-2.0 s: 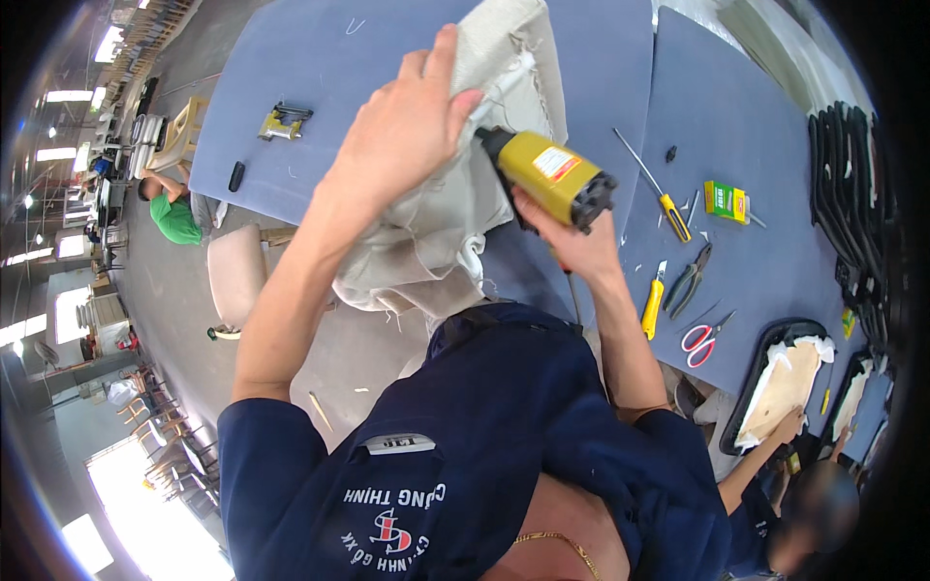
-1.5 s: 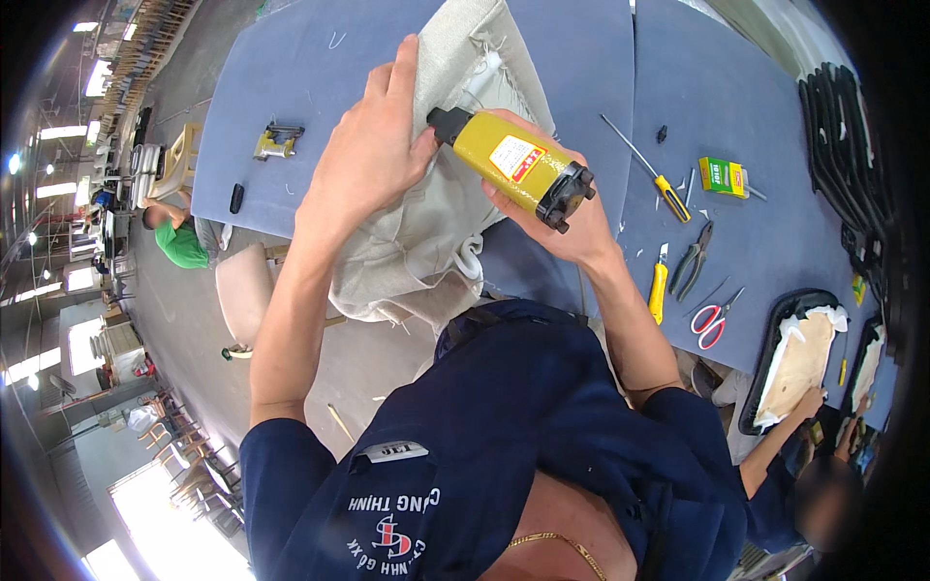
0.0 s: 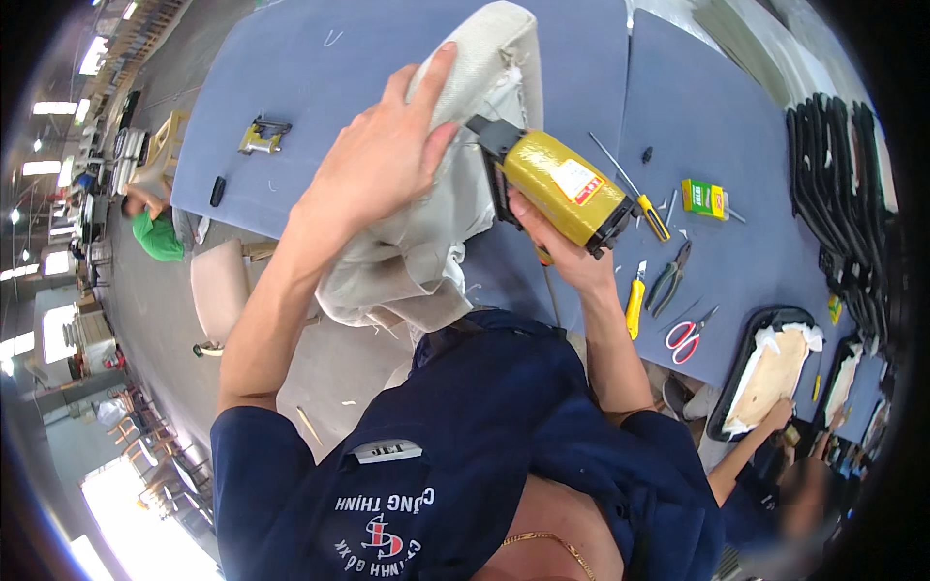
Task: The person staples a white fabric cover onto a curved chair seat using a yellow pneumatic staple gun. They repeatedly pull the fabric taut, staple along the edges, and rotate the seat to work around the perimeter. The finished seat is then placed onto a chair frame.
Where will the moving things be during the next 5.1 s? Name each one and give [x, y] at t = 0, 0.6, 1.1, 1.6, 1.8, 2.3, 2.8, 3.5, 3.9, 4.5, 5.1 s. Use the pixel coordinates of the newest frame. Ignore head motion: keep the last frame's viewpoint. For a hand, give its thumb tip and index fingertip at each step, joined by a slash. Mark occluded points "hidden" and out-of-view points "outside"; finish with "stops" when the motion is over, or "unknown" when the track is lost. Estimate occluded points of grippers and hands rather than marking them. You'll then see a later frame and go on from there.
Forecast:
white fabric-covered chair seat: [450, 167] [444, 168] [433, 182] [438, 173] [439, 171] [452, 186] [435, 198] [441, 197] [458, 187] [443, 196] [416, 200]
yellow pneumatic staple gun: [559, 186] [512, 193] [505, 255] [495, 256] [522, 223] [521, 222] [524, 267] [544, 246] [506, 237] [500, 293] [476, 266]
left hand: [442, 131]/[445, 53] [434, 158]/[451, 52] [422, 95]/[445, 124] [439, 142]/[410, 78] [439, 152]/[423, 79] [424, 178]/[423, 87] [435, 109]/[454, 116] [424, 181]/[401, 103] [418, 192]/[409, 100] [401, 149]/[413, 132] [407, 187]/[382, 124]
right hand: [507, 212]/[515, 170] [491, 221]/[491, 154] [488, 266]/[483, 208] [475, 265]/[466, 203] [486, 257]/[490, 196] [488, 249]/[494, 174] [493, 283]/[493, 225] [495, 275]/[507, 202] [489, 275]/[490, 188] [488, 312]/[477, 240] [461, 292]/[450, 223]

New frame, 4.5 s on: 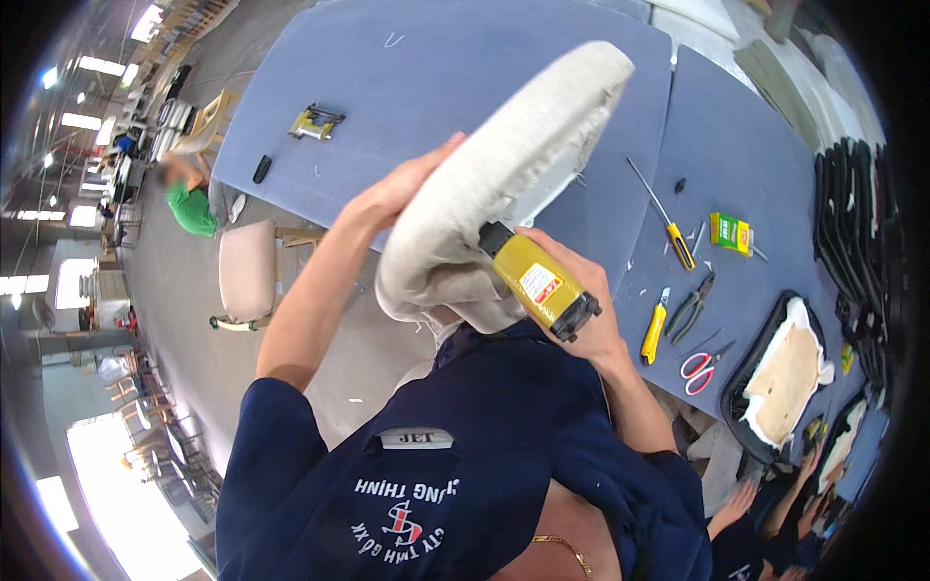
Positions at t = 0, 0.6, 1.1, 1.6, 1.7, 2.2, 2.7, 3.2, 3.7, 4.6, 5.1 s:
white fabric-covered chair seat: [494, 189] [473, 184] [492, 181] [477, 177] [479, 178] [490, 177] [498, 169] [473, 180] [489, 169] [496, 180] [492, 198]
yellow pneumatic staple gun: [538, 280] [518, 253] [523, 249] [542, 267] [544, 264] [556, 240] [526, 247] [526, 269] [522, 263] [519, 264] [568, 290]
left hand: [464, 138]/[473, 129] [466, 171]/[452, 112] [447, 196]/[470, 114] [461, 127]/[471, 144] [466, 127]/[480, 135] [466, 193]/[458, 110] [454, 202]/[444, 92] [432, 150]/[452, 136] [452, 183]/[461, 124] [451, 215]/[450, 116] [465, 188]/[484, 173]
right hand: [524, 299]/[523, 227] [501, 276]/[500, 210] [496, 267]/[509, 193] [526, 281]/[529, 218] [531, 276]/[534, 215] [525, 267]/[536, 204] [503, 267]/[514, 199] [508, 281]/[508, 225] [503, 276]/[506, 218] [499, 283]/[502, 214] [531, 302]/[537, 242]

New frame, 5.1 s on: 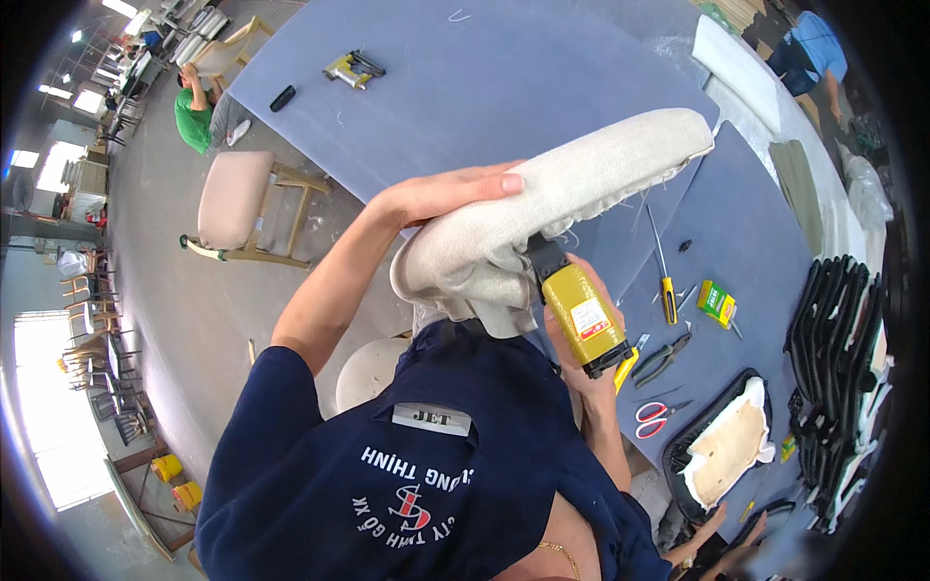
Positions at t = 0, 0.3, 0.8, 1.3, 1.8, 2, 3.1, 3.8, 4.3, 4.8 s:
white fabric-covered chair seat: [538, 203] [541, 200] [536, 189] [548, 184] [520, 187] [528, 184] [552, 208] [544, 185] [556, 184] [555, 193]
yellow pneumatic staple gun: [581, 312] [571, 295] [563, 295] [552, 307] [532, 296] [530, 300] [595, 310] [587, 283] [565, 287] [594, 300]
left hand: [525, 185]/[530, 175] [527, 217]/[511, 146] [486, 204]/[487, 105] [503, 226]/[509, 126] [499, 201]/[490, 147] [496, 226]/[486, 143] [537, 156]/[553, 174] [523, 207]/[524, 110] [496, 215]/[525, 101] [578, 159]/[559, 121]
right hand: [542, 313]/[565, 259] [538, 298]/[558, 244] [522, 300]/[552, 235] [529, 313]/[544, 250] [508, 297]/[523, 241] [509, 296]/[520, 242] [557, 314]/[587, 263] [541, 291]/[571, 237] [532, 291]/[555, 234] [562, 307]/[585, 257]

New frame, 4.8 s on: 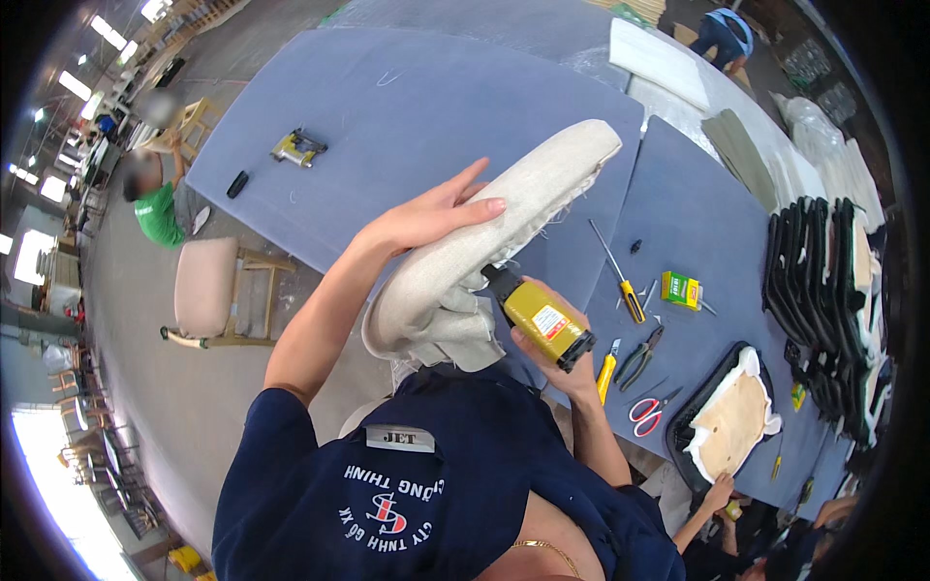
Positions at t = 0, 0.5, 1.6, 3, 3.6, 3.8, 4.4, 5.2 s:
white fabric-covered chair seat: [487, 232] [544, 280] [478, 249] [448, 212] [428, 224] [430, 261] [420, 253] [384, 229]
yellow pneumatic staple gun: [542, 320] [537, 355] [538, 329] stops
left hand: [496, 197]/[480, 166] [514, 353]/[529, 235] [418, 357]/[375, 288] [396, 208]/[409, 171] [402, 244]/[373, 191] [351, 242]/[379, 246] [354, 323]/[380, 241] [412, 212]/[374, 162]
right hand: [513, 333]/[525, 283] [524, 355]/[529, 321] [631, 187]/[615, 167] [406, 246]/[432, 273] [379, 280]/[405, 294] [395, 309]/[403, 310] [387, 325]/[383, 309] [397, 262]/[403, 275]

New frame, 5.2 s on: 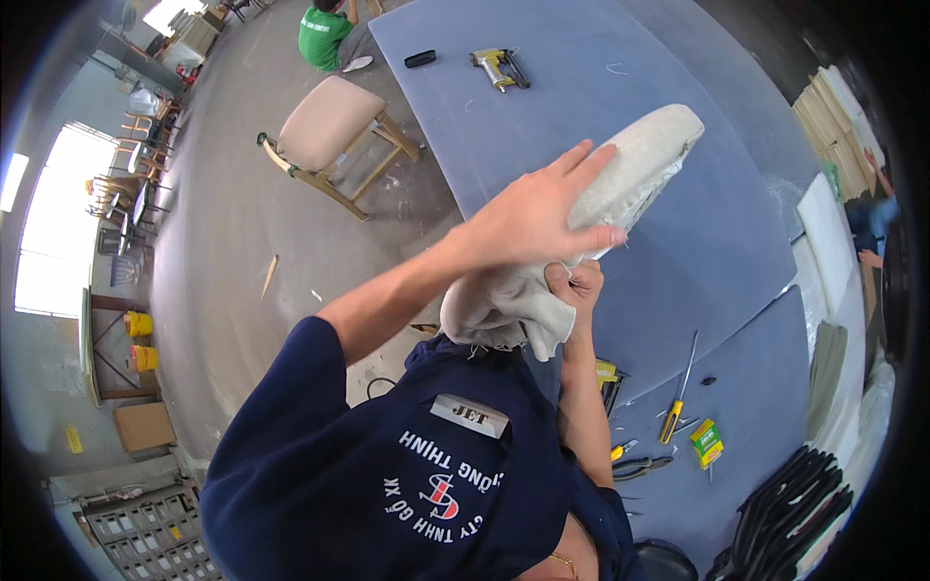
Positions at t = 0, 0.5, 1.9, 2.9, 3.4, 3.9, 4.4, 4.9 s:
white fabric-covered chair seat: [567, 225] [559, 223] [587, 231] [578, 230] [567, 220] [613, 225] [687, 191] [708, 191]
yellow pneumatic staple gun: [606, 383] [606, 383] [568, 333] [554, 323] [601, 332] [605, 365] stops
left hand: [613, 242]/[605, 161] [530, 253]/[515, 181] [522, 247]/[539, 171] [519, 243]/[536, 172] [477, 287]/[477, 185] [590, 215]/[614, 135] [688, 163]/[732, 124] [716, 171]/[765, 136]
right hand: [551, 258]/[544, 271] [524, 264]/[522, 277] [550, 343]/[578, 283] [538, 334]/[565, 273] [576, 349]/[597, 314] [638, 325]/[638, 301] [697, 180]/[665, 224] [737, 205]/[695, 178]

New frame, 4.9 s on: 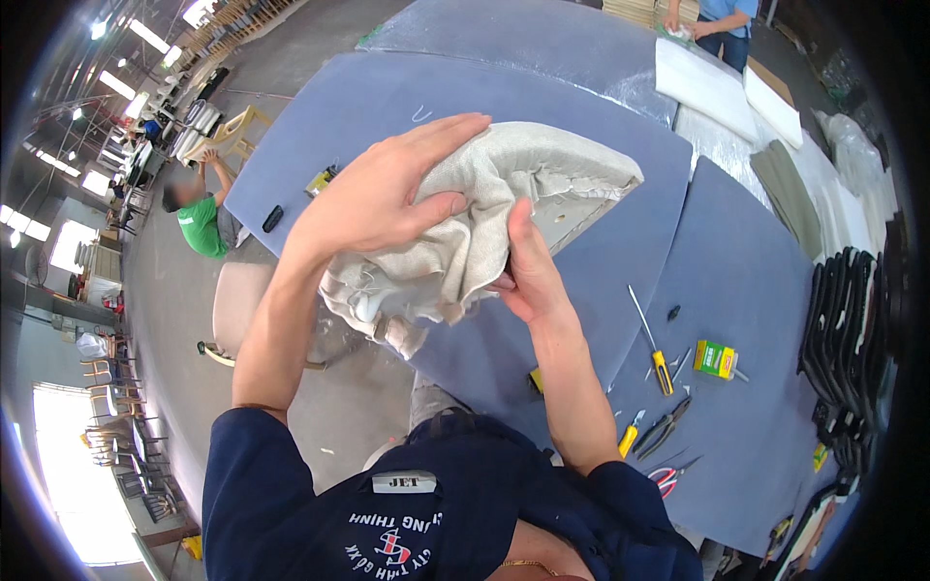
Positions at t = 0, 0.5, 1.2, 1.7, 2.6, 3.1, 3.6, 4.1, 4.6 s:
white fabric-covered chair seat: [472, 218] [465, 227] [483, 261] [415, 310] [454, 309] [445, 294] [420, 252] [455, 211] [500, 216]
left hand: [458, 199]/[484, 116] [458, 191]/[478, 124] [524, 202]/[530, 165] [391, 229]/[436, 246] [428, 411]/[395, 311] [433, 337]/[405, 236] [417, 155]/[425, 188] [455, 153]/[417, 119] [451, 131]/[439, 101]
right hand: [513, 199]/[469, 205] [485, 218]/[466, 214] [484, 278]/[490, 238] [395, 355]/[389, 333] [459, 355]/[454, 333] [468, 312]/[457, 298] [437, 258]/[438, 275] [468, 192]/[456, 219] [450, 202]/[462, 238]

